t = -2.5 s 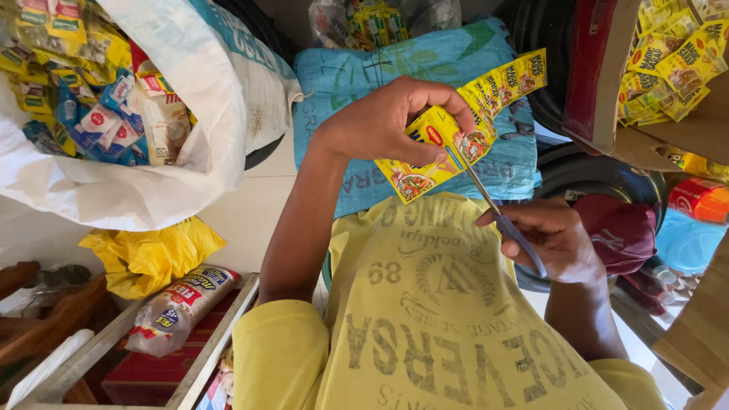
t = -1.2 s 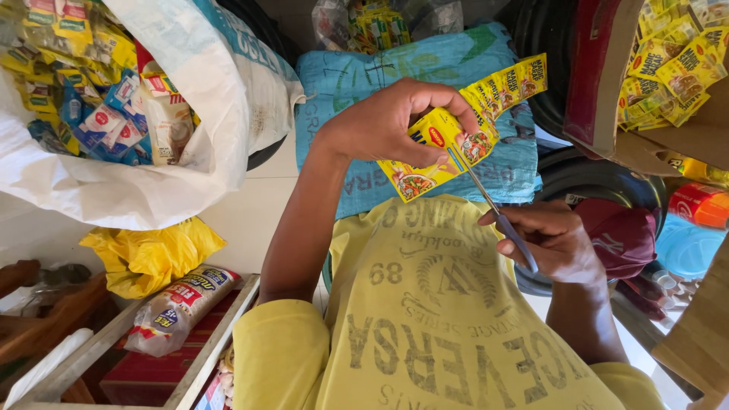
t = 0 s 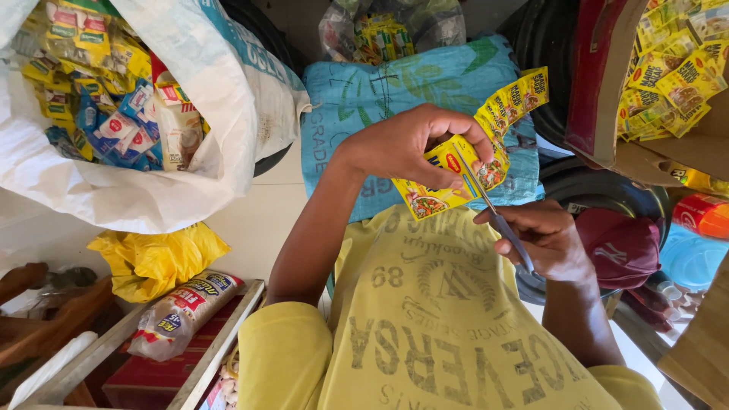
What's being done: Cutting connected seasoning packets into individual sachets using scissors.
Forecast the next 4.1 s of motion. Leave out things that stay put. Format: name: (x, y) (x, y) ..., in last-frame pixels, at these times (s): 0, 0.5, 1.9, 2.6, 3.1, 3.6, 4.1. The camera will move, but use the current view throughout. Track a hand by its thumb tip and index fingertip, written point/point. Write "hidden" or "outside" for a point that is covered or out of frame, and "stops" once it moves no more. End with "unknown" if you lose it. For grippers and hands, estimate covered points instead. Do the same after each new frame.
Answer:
scissors with purple-gray handles: (493, 213) (492, 211) (657, 194) (568, 162) (552, 177) (528, 185) (521, 190)
strip of yellow seasoning sachets: (478, 146) (483, 148) (611, 137) (601, 137) (587, 140) (576, 144) (572, 136)
left hand: (457, 186)/(479, 159) (462, 190)/(488, 161) (580, 154)/(577, 160) (342, 269)/(343, 274) (327, 277)/(332, 284) (345, 257)/(351, 257) (389, 169)/(396, 149)
right hand: (498, 246)/(486, 224) (494, 245)/(486, 219) (616, 189)/(646, 196) (549, 171)/(574, 152) (529, 184)/(558, 165) (516, 191)/(538, 170) (515, 185)/(529, 169)

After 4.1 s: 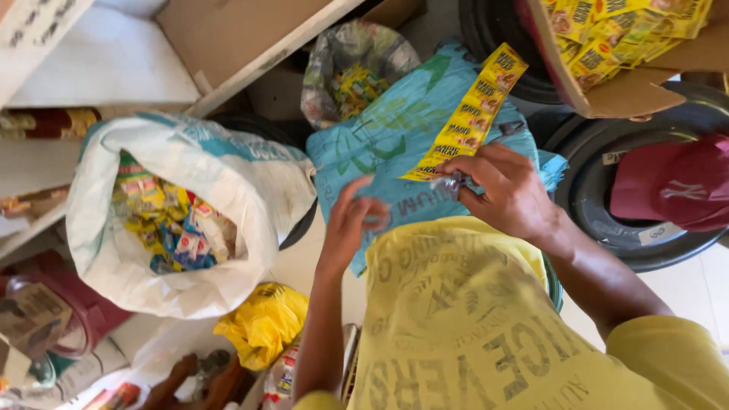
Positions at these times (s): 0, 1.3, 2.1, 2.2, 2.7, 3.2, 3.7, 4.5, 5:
scissors with purple-gray handles: (451, 182) (486, 236) (479, 232) (478, 232) (478, 231) (477, 228) (464, 224) (462, 221) (460, 219)
strip of yellow seasoning sachets: (470, 121) (415, 157) (412, 162) (411, 163) (411, 166) (410, 168) (420, 180) stops
left hand: (365, 201)/(370, 180) (400, 190)/(408, 154) (403, 195)/(411, 158) (403, 193)/(411, 158) (395, 199)/(409, 158) (396, 203)/(410, 160) (404, 207)/(423, 168) (409, 215)/(429, 176) (409, 214)/(429, 174)
right hand: (448, 178)/(445, 164) (498, 278)/(478, 243) (491, 271)/(473, 243) (491, 271)/(473, 243) (491, 269)/(475, 243) (490, 264)/(474, 244) (476, 257)/(462, 236) (472, 253)/(459, 232) (474, 253)/(458, 230)

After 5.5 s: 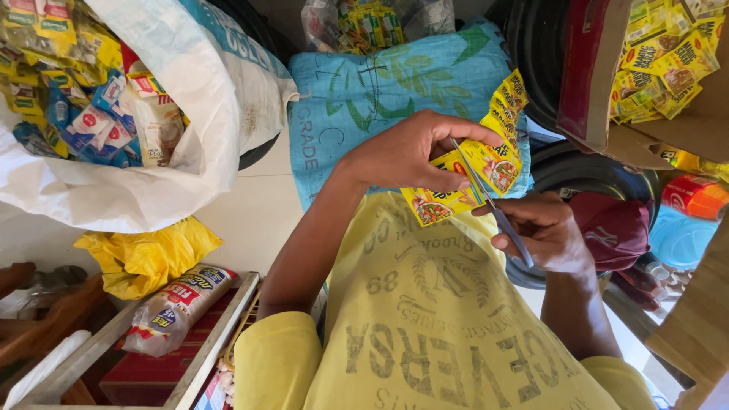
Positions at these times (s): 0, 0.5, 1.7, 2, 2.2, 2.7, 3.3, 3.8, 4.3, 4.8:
scissors with purple-gray handles: (493, 207) (513, 211) (574, 133) (571, 156) (562, 162) (488, 231) stops
strip of yellow seasoning sachets: (492, 156) (478, 122) (524, 132) (512, 141) (482, 139) (419, 151) (419, 157) (417, 158) (420, 159) (424, 165)
left hand: (465, 181)/(498, 136) (440, 169)/(451, 124) (480, 186)/(514, 127) (487, 188)/(515, 135) (450, 165)/(485, 131) (409, 162)/(441, 137) (413, 175)/(448, 153) (409, 179)/(448, 153) (409, 179)/(452, 153) (415, 186)/(461, 159)
right hand: (495, 244)/(483, 215) (503, 248)/(502, 216) (523, 147)/(539, 136) (500, 180)/(525, 160) (502, 202)/(526, 167) (489, 276)/(478, 233) (484, 273)/(467, 233) (487, 273)/(469, 234) (484, 272)/(470, 233) (494, 278)/(476, 238)

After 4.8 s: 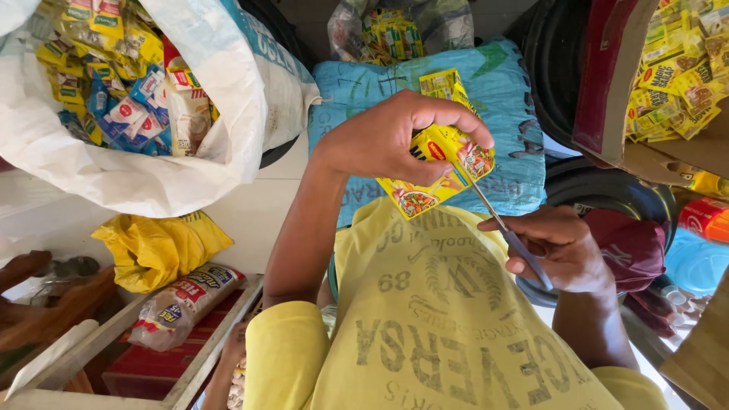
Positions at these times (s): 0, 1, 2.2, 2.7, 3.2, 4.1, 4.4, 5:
scissors with purple-gray handles: (499, 222) (503, 222) (493, 211) (488, 206) (481, 206) (484, 209) (486, 206) (491, 180)
strip of yellow seasoning sachets: (447, 150) (453, 149) (466, 144) (462, 140) (460, 141) (471, 153) (474, 158) (482, 127)
left hand: (437, 169)/(482, 146) (442, 171)/(490, 142) (447, 157)/(484, 130) (447, 156)/(483, 127) (438, 155)/(481, 132) (451, 170)/(496, 147) (457, 174)/(500, 150) (474, 152)/(507, 122)
right hand: (508, 268)/(490, 230) (515, 269)/(488, 231) (488, 252)/(474, 214) (487, 246)/(469, 211) (482, 253)/(463, 216) (480, 256)/(464, 218) (474, 255)/(469, 216) (486, 219)/(475, 188)

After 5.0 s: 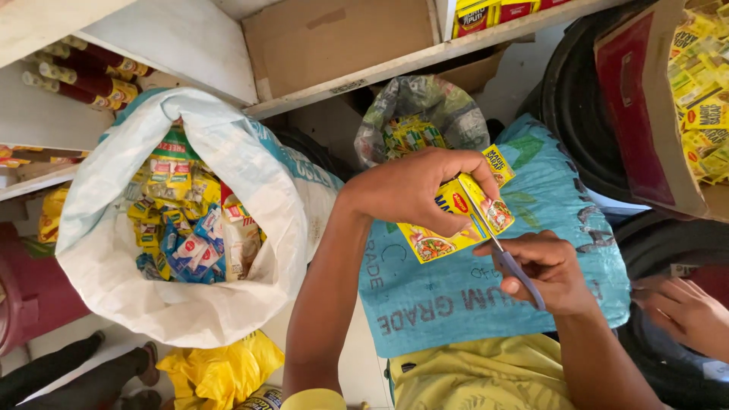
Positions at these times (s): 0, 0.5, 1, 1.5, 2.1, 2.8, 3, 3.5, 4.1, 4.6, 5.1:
scissors with purple-gray handles: (499, 246) (507, 215) (502, 208) (479, 165) (528, 141) (684, 126) outside outside (390, 331) (404, 333) (570, 182)
strip of yellow seasoning sachets: (467, 205) (485, 168) (486, 163) (450, 153) (405, 134) (601, 105) (605, 93) (705, 39) (683, 17) (634, 45) (553, 198)
left hand: (464, 228)/(489, 197) (481, 189)/(505, 161) (479, 180)/(499, 154) (449, 161)/(463, 117) (411, 129)/(411, 94) (640, 122)/(660, 88) (708, 123)/outside outside/(708, 48) outside outside (571, 238)/(605, 211)
right hand: (503, 285)/(486, 256) (514, 251)/(496, 225) (504, 243)/(492, 220) (488, 200)/(479, 189) (513, 199)/(498, 164) (610, 141)/(635, 135) (695, 152)/outside (707, 148)/outside (397, 356)/(384, 325) (413, 349)/(400, 351) (543, 202)/(527, 202)

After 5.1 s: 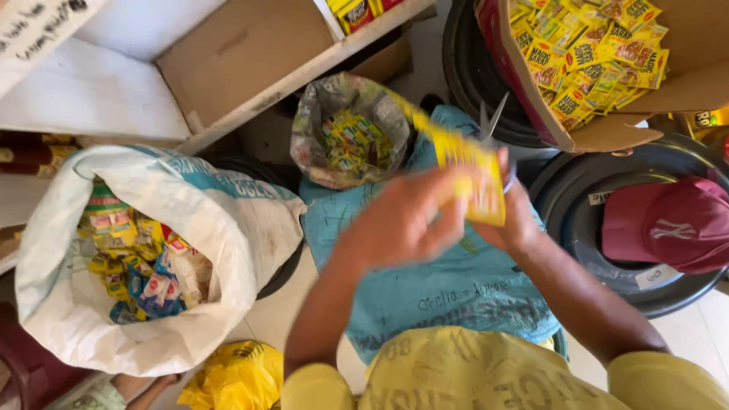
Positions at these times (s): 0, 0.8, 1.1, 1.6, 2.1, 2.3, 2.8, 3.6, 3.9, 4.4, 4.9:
scissors with purple-gray handles: (490, 142) (456, 126) (444, 227) (415, 233) (409, 231) (409, 229) stops
strip of yellow seasoning sachets: (461, 165) (372, 161) (341, 177) (326, 183) (324, 185) (323, 186) (325, 184) (324, 182) (325, 182) (322, 181) (333, 190)
left hand: (459, 206)/(483, 173) (360, 184)/(362, 149) (339, 192)/(343, 158) (328, 195)/(331, 154) (329, 200)/(335, 159) (328, 198)/(333, 157) (331, 201)/(334, 159) (329, 202)/(334, 160) (331, 202)/(334, 158) (326, 205)/(331, 158) (339, 215)/(348, 164)
right hand: (469, 168)/(457, 171) (446, 166)/(432, 138) (449, 264)/(432, 233) (425, 264)/(407, 238) (421, 258)/(400, 235) (421, 257)/(401, 235) (421, 255)/(402, 235) (425, 255)/(408, 236) (422, 254)/(406, 235) (424, 251)/(411, 237) (419, 255)/(405, 234)

